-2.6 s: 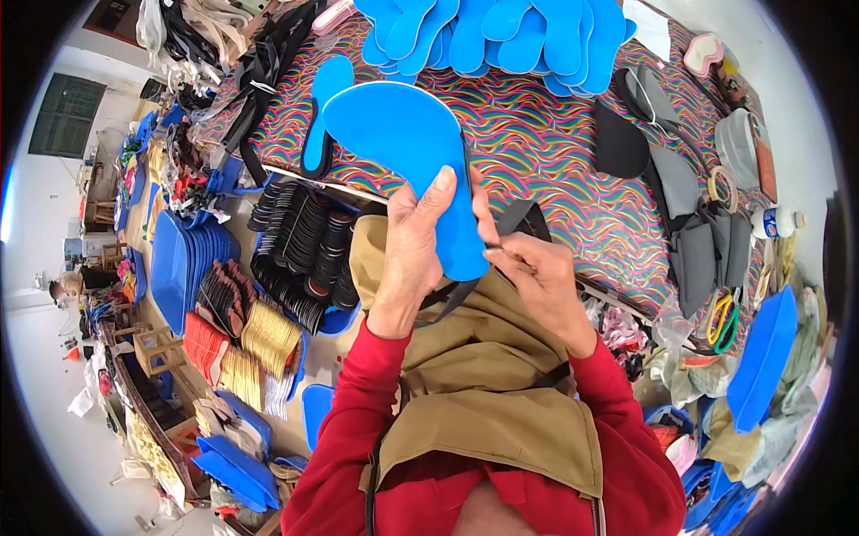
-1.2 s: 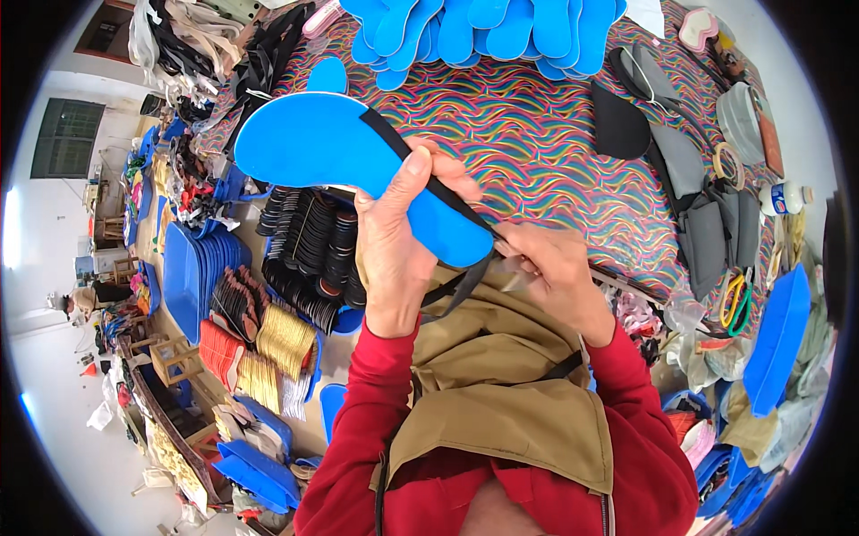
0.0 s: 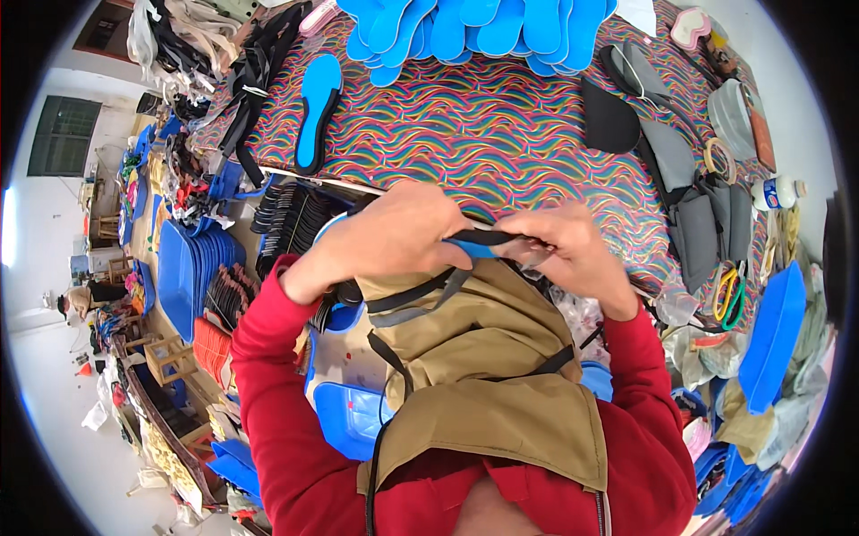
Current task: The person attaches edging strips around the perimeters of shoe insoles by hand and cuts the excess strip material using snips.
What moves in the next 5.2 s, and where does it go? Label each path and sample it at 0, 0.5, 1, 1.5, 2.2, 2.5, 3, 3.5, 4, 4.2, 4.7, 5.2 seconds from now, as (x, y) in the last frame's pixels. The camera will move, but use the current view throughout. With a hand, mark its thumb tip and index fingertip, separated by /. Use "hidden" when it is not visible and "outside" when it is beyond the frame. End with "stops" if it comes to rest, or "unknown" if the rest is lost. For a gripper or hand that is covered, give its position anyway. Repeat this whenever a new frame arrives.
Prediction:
blue insole with brown underside: (403, 241) (400, 244) (480, 245) (473, 246) (442, 213) (433, 202) (303, 186) (365, 201) (437, 209) (436, 206) (444, 224) (443, 232)
long black edging strip: (486, 237) (511, 218) (515, 242) (494, 240) (507, 219) (510, 229) (563, 152) (530, 167) (569, 145) (557, 144) stops
metal thread snips: (530, 257) (610, 183) (554, 200) (541, 231) (554, 216) (540, 258) (764, 152) (593, 140) (565, 184) (548, 209) (492, 199) (487, 207)
rounded black fabric piece: (608, 121) (608, 121) (608, 121) (608, 121) (608, 121) (608, 121) (608, 121) (612, 111) (647, 99) stops
left hand: (451, 266)/(471, 227) (448, 252)/(454, 231) (481, 183)/(498, 166) (448, 166)/(474, 162) (448, 170)/(465, 164) (445, 164)/(457, 163) (269, 153)/(286, 148) (353, 169)/(369, 170) (420, 162)/(433, 162) (408, 159)/(425, 159) (412, 179)/(429, 179) (416, 185)/(433, 184)
right hand: (518, 247)/(505, 228) (562, 201)/(566, 182) (497, 208)/(495, 202) (498, 245)/(497, 245) (528, 238)/(512, 232) (527, 254)/(523, 244) (714, 163)/(709, 165) (590, 149)/(598, 126) (638, 130)/(641, 121) (564, 199)/(531, 213) (511, 204)/(491, 214) (500, 212)/(490, 227)

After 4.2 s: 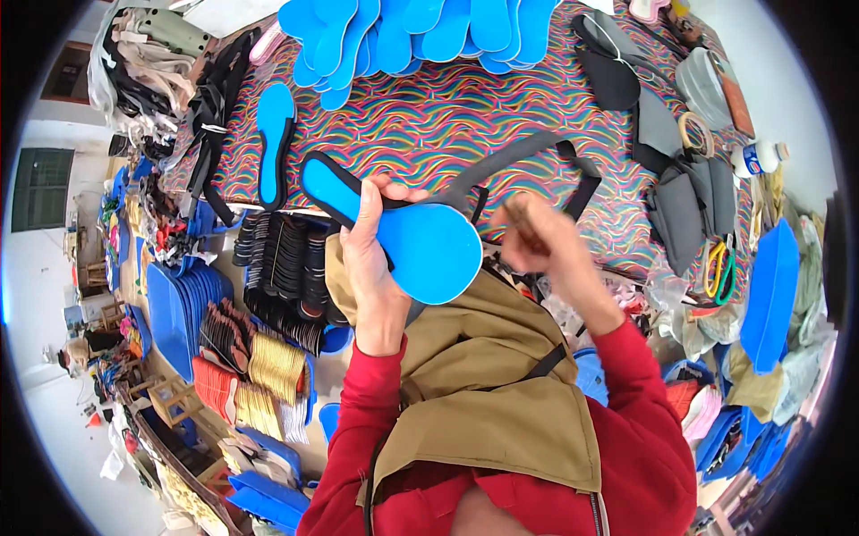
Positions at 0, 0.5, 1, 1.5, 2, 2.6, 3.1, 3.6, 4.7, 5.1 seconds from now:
blue insole with brown underside: (399, 232) (408, 249) (407, 259) (413, 259) (435, 250) (445, 263) (416, 251) (413, 242) (397, 245) (410, 232)
metal thread snips: (517, 218) (457, 215) (453, 225) (489, 213) (490, 219) (476, 155) (490, 225) (477, 229) (506, 247) (517, 238)
left hand: (364, 188)/(382, 185) (370, 208)/(389, 204) (375, 214)/(393, 210) (405, 216)/(421, 213) (397, 201)/(452, 215) (476, 249)/(469, 244) (409, 207)/(418, 229) (406, 201)/(407, 206) (300, 176)/(375, 152) (375, 197)/(394, 165)
right hand: (532, 206)/(500, 224) (477, 218)/(458, 230) (467, 229)/(459, 244) (469, 235)/(470, 246) (454, 243)/(480, 247) (442, 165)/(445, 181) (451, 229)/(461, 234) (453, 248)/(472, 248) (462, 262)/(482, 271) (479, 250)/(487, 258)

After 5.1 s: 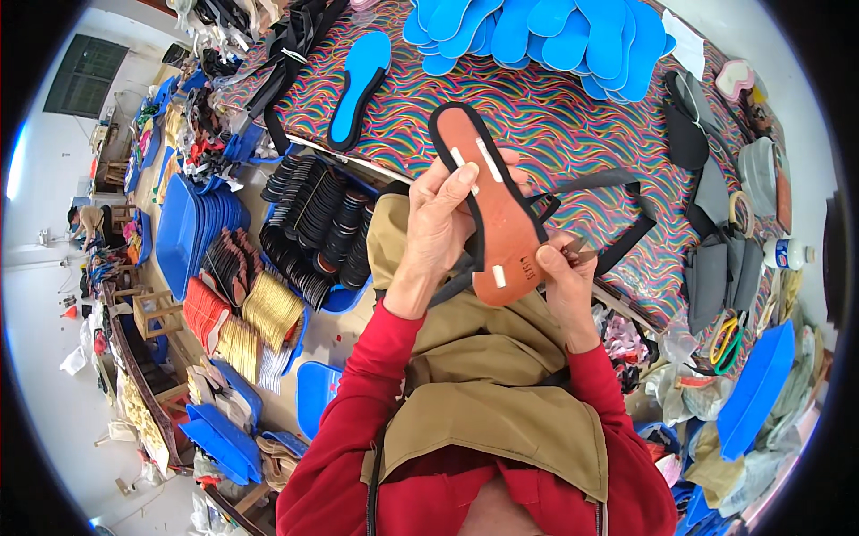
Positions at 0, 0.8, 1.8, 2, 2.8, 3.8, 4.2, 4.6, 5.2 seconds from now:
blue insole with brown underside: (493, 212) (444, 106) (435, 138) stops
blue insole with brown underside: hidden hidden (677, 54) (677, 54) (638, 20) (622, 146) (601, 212) (597, 225) (621, 216)
long black edging strip: (611, 177) (575, 185) (690, 265) (664, 253) (613, 179) (604, 236) (571, 256) (575, 249) (580, 249)
metal thread snips: (577, 251) (512, 217) (803, 292) (700, 285) hidden (648, 196) (621, 213) (614, 235) (614, 224)
left hand: (471, 168)/(491, 145) (435, 130)/(423, 107) (593, 380)/(606, 376) (605, 264)/(616, 263) (616, 36)/(596, 18) (562, 146)/(566, 140) (544, 192)/(546, 188) (549, 197)/(550, 194) (566, 195)/(564, 184)
right hand: (541, 250)/(544, 261) (531, 210)/(528, 196) (773, 248)/(781, 208) (664, 269)/(666, 230) (627, 86)/(625, 87) (627, 186)/(607, 180) (579, 210)/(579, 194) (578, 217)/(580, 218) (583, 220)/(578, 209)

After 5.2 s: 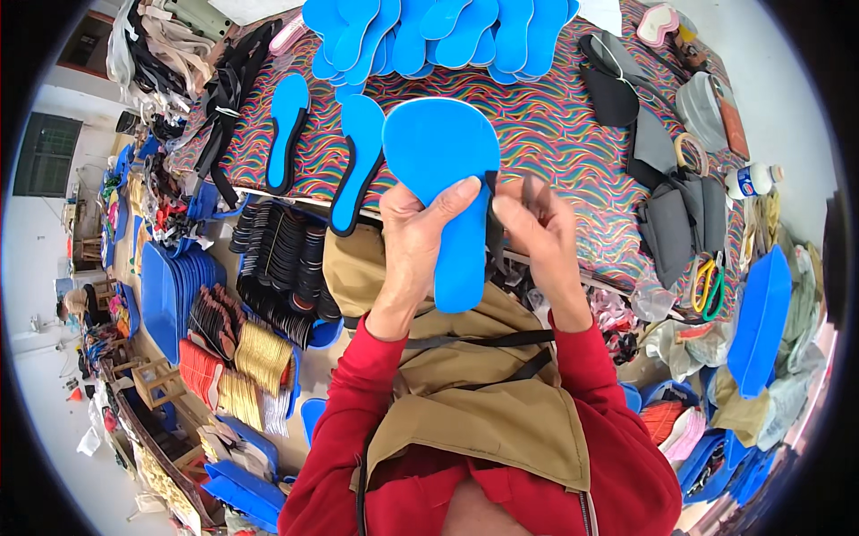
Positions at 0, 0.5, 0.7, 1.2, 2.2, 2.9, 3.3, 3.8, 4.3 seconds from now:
blue insole with brown underside: (454, 194) (437, 193) (447, 192) (435, 171) (477, 186) (414, 181) (458, 191) (429, 257) (467, 256)
long black edging strip: (495, 234) (488, 231) (492, 221) (495, 233) (506, 270) (491, 243) (516, 260) (497, 251) (523, 235)
metal thread snips: (534, 201) (514, 256) (515, 244) (513, 259) (548, 205) (516, 277) (565, 242) (539, 267) (626, 203)
left hand: (471, 186)/(470, 176) (457, 175)/(456, 159) (461, 173)/(460, 159) (465, 189)/(483, 186) (512, 225)/(515, 217) (410, 169)/(425, 167) (486, 243)/(500, 229) (452, 273)/(461, 252) (473, 283)/(473, 260)
right hand: (498, 205)/(495, 196) (490, 250)/(483, 236) (491, 242)/(486, 232) (499, 255)/(498, 244) (506, 226)/(503, 192) (488, 269)/(490, 246) (533, 234)/(529, 229) (534, 261)/(525, 250) (576, 224)/(585, 201)

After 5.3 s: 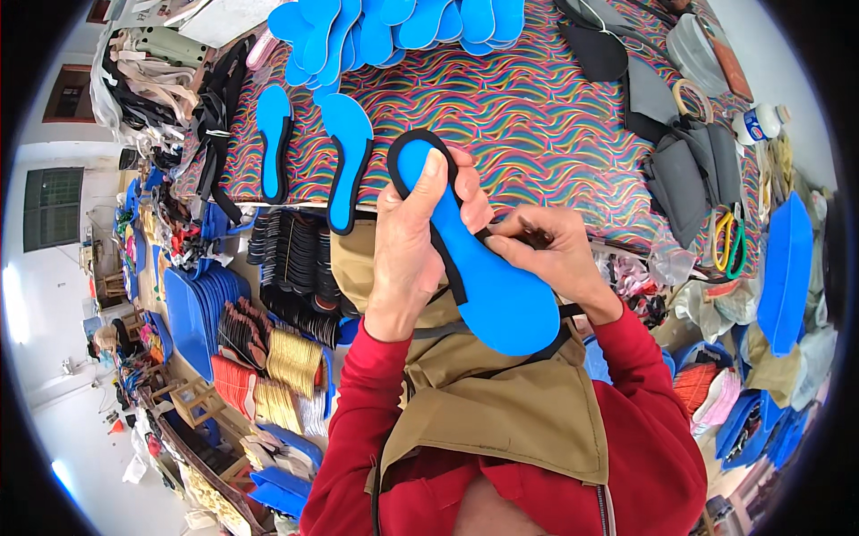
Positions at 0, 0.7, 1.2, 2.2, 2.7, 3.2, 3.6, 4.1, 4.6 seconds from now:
blue insole with brown underside: (470, 255) (464, 219) (424, 210) (400, 193) (410, 213) (416, 210) (427, 211) (426, 209) (450, 219)
long black edging strip: (486, 236) (515, 321) (499, 210) (496, 118) (509, 126) (508, 119) stops
metal thread snips: (533, 234) (520, 189) (530, 233) (501, 171) (457, 183) (483, 155) (495, 193) (490, 201) (514, 157)
left hand: (433, 155)/(464, 160) (477, 196)/(484, 168) (426, 170)/(442, 162) (370, 157)/(384, 154) (384, 170)/(397, 168) (401, 166)/(411, 162) (433, 173)/(436, 169) (437, 184)/(441, 181) (476, 210)/(473, 198)
right hand: (497, 247)/(494, 243) (486, 214)/(477, 202) (507, 230)/(497, 226) (517, 146)/(485, 167) (470, 185)/(469, 207) (484, 167)/(476, 184) (475, 202)/(481, 200) (459, 216)/(482, 222) (481, 173)/(483, 185)

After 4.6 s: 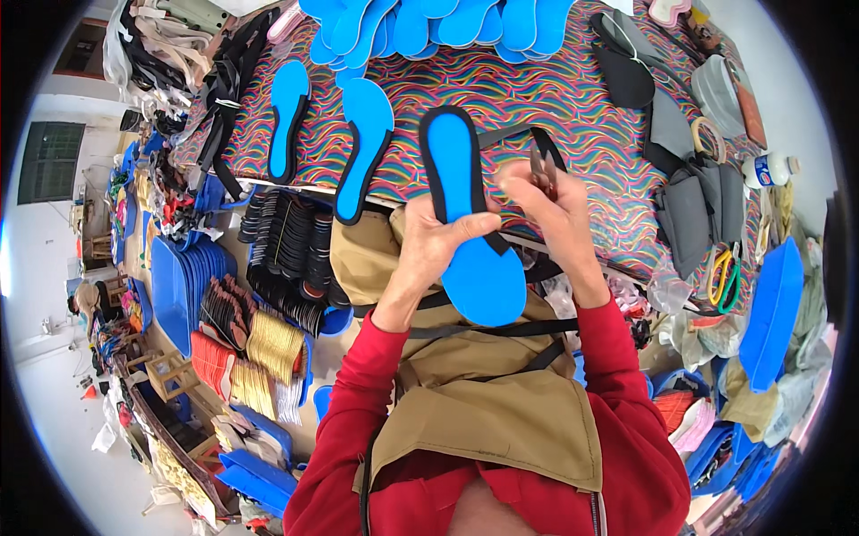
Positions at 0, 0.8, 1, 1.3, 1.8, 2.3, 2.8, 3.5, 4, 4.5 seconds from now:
blue insole with brown underside: (471, 225) (455, 215) (452, 209) (434, 187) (429, 208) (448, 294) (348, 134) (404, 121) stops
long black edging strip: (537, 131) (537, 131) (537, 131) (537, 131) (537, 131) (537, 131) (496, 142) (514, 143) (523, 172) (514, 121)
metal thread snips: (542, 172) (523, 214) (515, 223) (522, 224) (533, 225) (541, 250) (487, 158) (572, 150) (559, 131) (575, 51)
left hand: (496, 219)/(493, 206) (466, 182)/(464, 191) (468, 182)/(454, 176) (425, 154)/(452, 136) (346, 136)/(407, 103) (406, 255)/(426, 253) (373, 191)/(355, 167) (447, 174)/(435, 132) (537, 151)/(533, 144) (526, 72)/(528, 64)
right hand: (508, 182)/(506, 195) (499, 214)/(503, 231) (481, 236)/(498, 231) (507, 201)/(513, 208) (499, 232)/(506, 241) (507, 274)/(518, 267) (504, 160)/(493, 136) (549, 162)/(535, 156) (533, 122)/(535, 103) (544, 55)/(521, 43)

